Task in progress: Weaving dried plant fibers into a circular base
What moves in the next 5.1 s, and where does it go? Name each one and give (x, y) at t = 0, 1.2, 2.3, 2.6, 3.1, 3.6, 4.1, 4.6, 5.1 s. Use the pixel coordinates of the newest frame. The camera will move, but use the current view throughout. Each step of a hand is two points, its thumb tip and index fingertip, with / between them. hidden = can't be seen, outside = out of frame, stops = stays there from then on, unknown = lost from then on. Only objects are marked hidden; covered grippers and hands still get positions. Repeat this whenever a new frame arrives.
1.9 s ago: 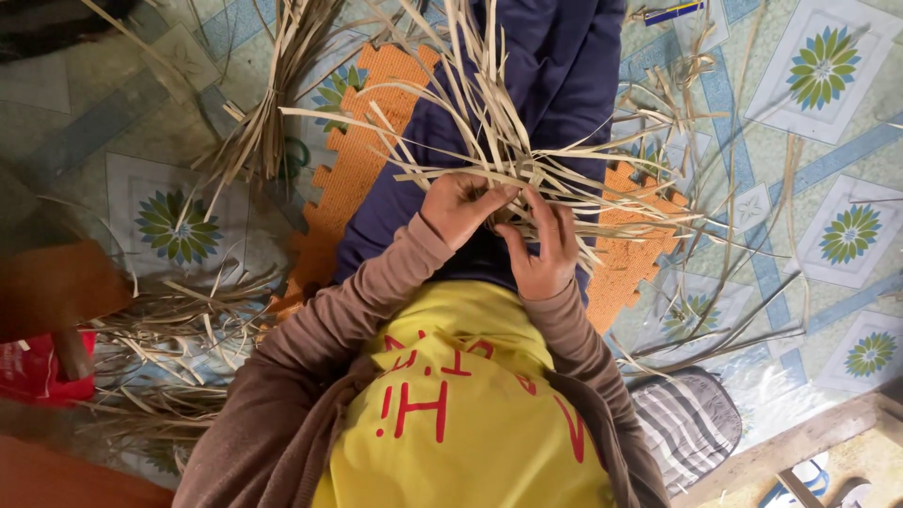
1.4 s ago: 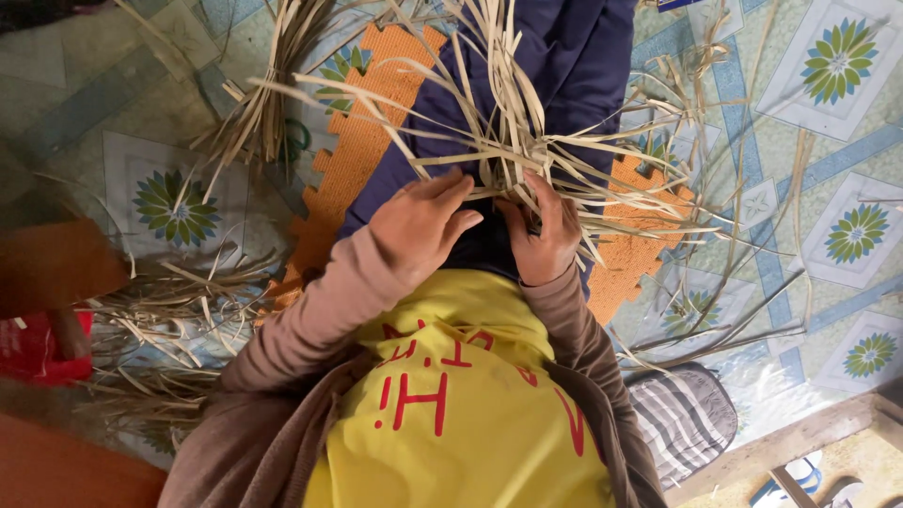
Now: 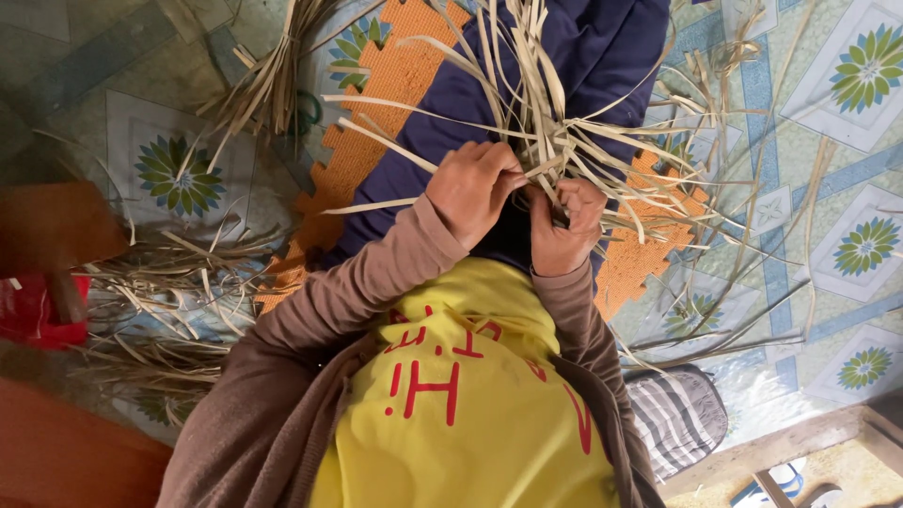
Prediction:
left hand: (528, 180)/(511, 177) (534, 176)/(537, 175) (538, 178)/(543, 178) (535, 184)/(539, 182) (534, 178)/(536, 174) (538, 174)/(533, 172) (542, 176)/(535, 176) (548, 182)/(539, 183) (540, 181)/(533, 186)
right hand: (535, 179)/(563, 183) (535, 151)/(552, 158) (561, 173)/(544, 179) (579, 138)/(584, 144) (544, 174)/(557, 163) (538, 200)/(535, 205) (568, 189)/(547, 187) (561, 150)/(562, 158) (553, 166)/(568, 164)

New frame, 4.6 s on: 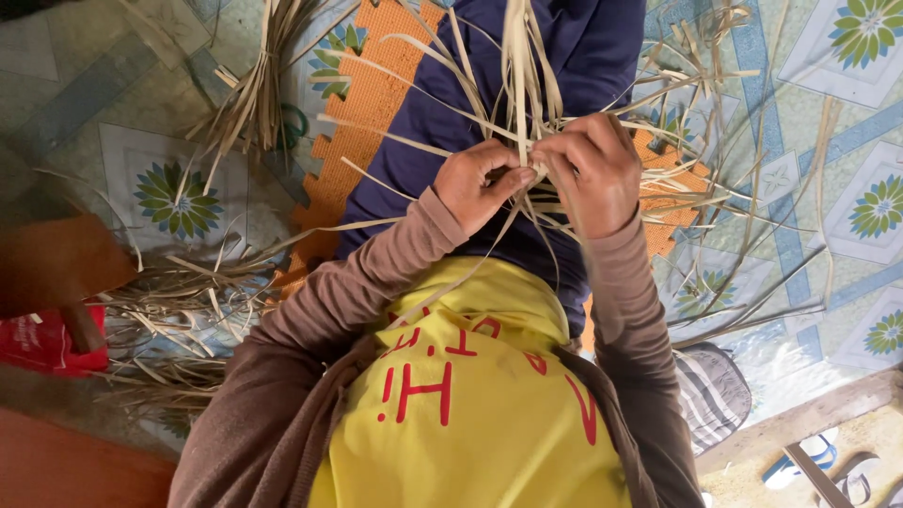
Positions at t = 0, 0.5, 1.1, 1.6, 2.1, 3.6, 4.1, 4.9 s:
woven base of dried fiber strips: (531, 150) (528, 151) (535, 158) (540, 163) (538, 164) (543, 177) (538, 174) (535, 170)
left hand: (531, 173)/(522, 174) (522, 172)/(517, 178) (525, 179)/(514, 182) (525, 181)/(525, 173) (524, 183)/(519, 181) (536, 189)/(531, 193) (534, 163)/(522, 196) (527, 186)/(506, 178)
right hand: (537, 139)/(539, 147) (531, 157)/(546, 153) (526, 205)/(522, 207) (544, 197)/(551, 187) (543, 204)/(539, 212) (550, 200)/(555, 198) (515, 209)/(542, 182) (520, 199)/(536, 174)

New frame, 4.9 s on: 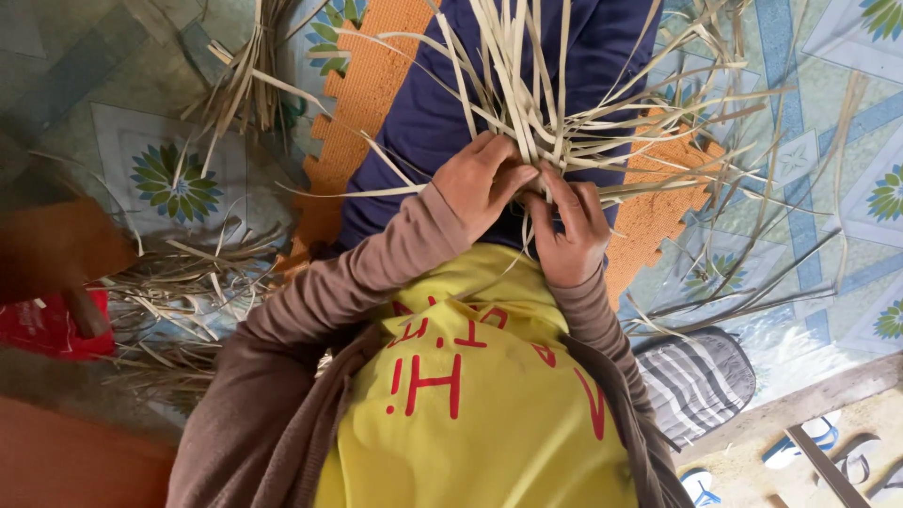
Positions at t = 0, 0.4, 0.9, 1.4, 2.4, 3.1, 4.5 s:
woven base of dried fiber strips: (543, 158) (546, 161) (545, 161) (543, 162) (545, 161) (545, 163) (534, 175)
left hand: (535, 175)/(513, 166) (533, 182)/(521, 183) (534, 185)/(534, 186) (538, 187)/(539, 187) (530, 180)/(532, 177) (532, 187)/(533, 187) (511, 195)/(510, 191)
right hand: (528, 189)/(544, 163) (565, 188)/(568, 162) (568, 185)/(571, 170) (536, 181)/(546, 171) (543, 178)/(554, 177) (557, 176)/(554, 172) (548, 232)/(520, 234)

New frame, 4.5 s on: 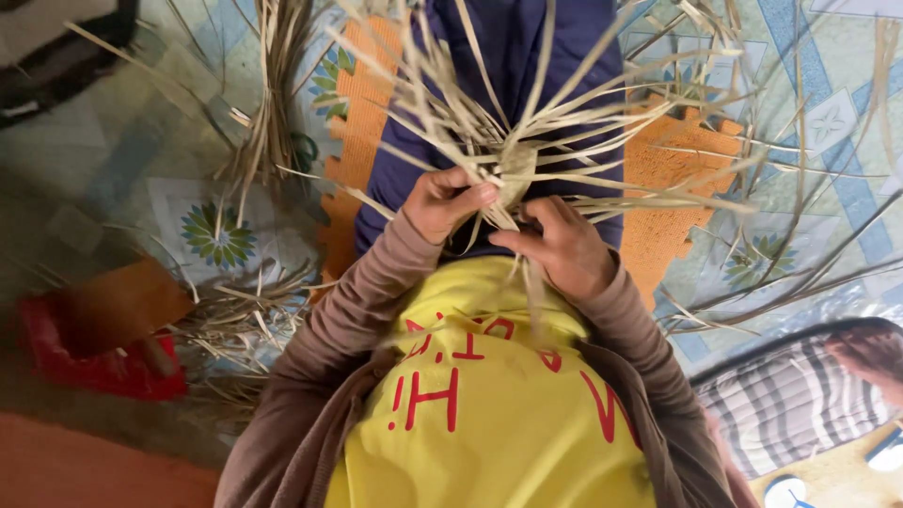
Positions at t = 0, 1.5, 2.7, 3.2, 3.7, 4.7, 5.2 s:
woven base of dried fiber strips: (505, 172) (523, 152) (490, 153) (505, 150) (504, 148) (511, 154) (510, 153)
left hand: (491, 195)/(490, 191) (531, 175)/(512, 155) (483, 206)/(472, 193) (505, 173)/(495, 171) (500, 174)/(494, 173) (514, 177)/(509, 170) (509, 172)/(508, 159)
right hand: (522, 226)/(492, 231) (514, 218)/(521, 217) (511, 190)/(508, 152) (535, 178)/(524, 154) (503, 166)/(511, 164) (511, 149)/(504, 146) (502, 149)/(513, 142)

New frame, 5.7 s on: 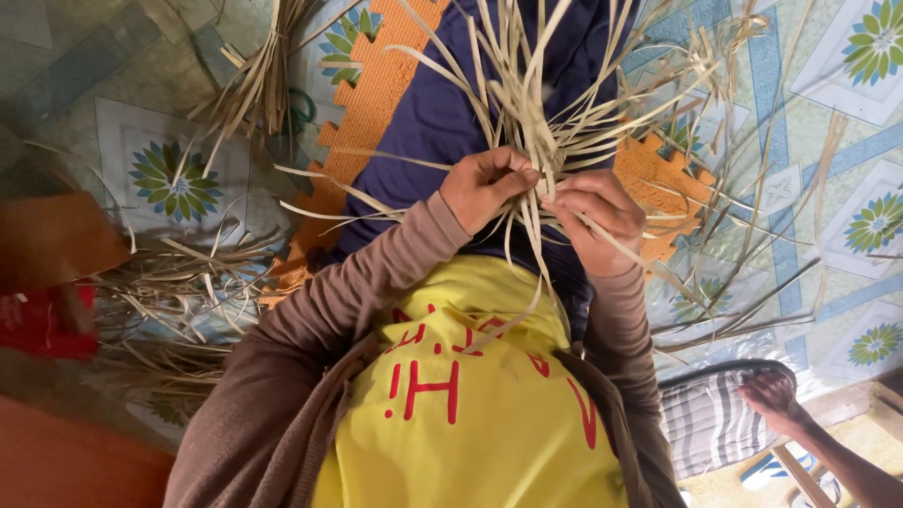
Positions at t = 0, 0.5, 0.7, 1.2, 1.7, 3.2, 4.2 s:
woven base of dried fiber strips: (545, 167) (543, 165) (543, 165) (542, 166) (539, 162) (540, 172) (513, 188)
left hand: (533, 176)/(536, 180) (526, 183)/(530, 182) (529, 182)/(532, 181) (536, 188)/(534, 187) (534, 171)/(532, 177) (521, 171)/(526, 183) (498, 210)/(495, 205)
right hand: (547, 199)/(555, 204) (556, 180)/(562, 182) (556, 184)/(558, 185) (553, 164)/(553, 169) (540, 185)/(548, 169) (511, 204)/(536, 170) (504, 237)/(500, 234)

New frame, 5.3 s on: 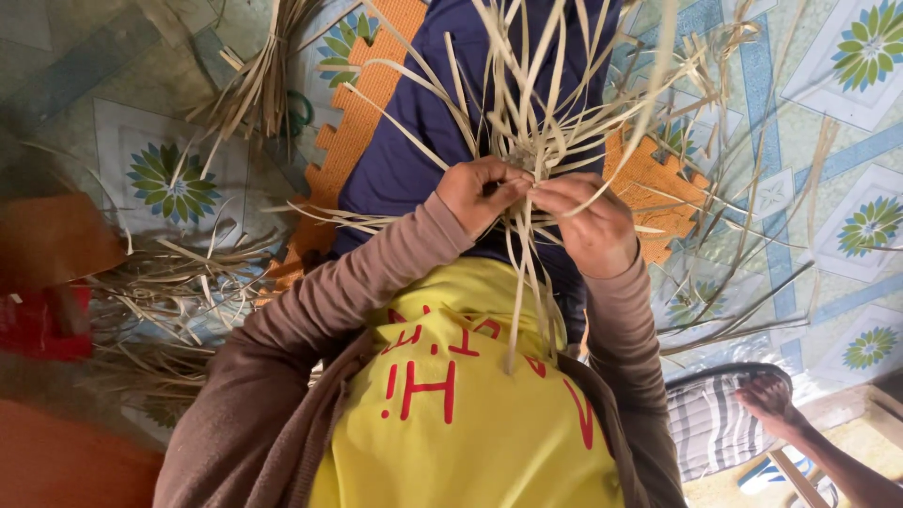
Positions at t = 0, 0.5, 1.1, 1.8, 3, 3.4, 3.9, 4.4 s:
woven base of dried fiber strips: (529, 164) (532, 164) (530, 169) (524, 169) (506, 165) (512, 171) stops
left hand: (523, 180)/(524, 184) (530, 191)/(530, 183) (537, 194)/(528, 183) (524, 192)/(520, 184) (504, 180)/(504, 179) (505, 184)/(499, 184) (512, 197)/(512, 193) (509, 197)/(505, 188)
right hand: (542, 192)/(529, 192) (529, 170)/(545, 162) (545, 228)/(532, 227) (550, 200)/(537, 184) (507, 171)/(512, 171) (518, 201)/(514, 201) (521, 170)/(521, 172) (511, 189)/(527, 174)

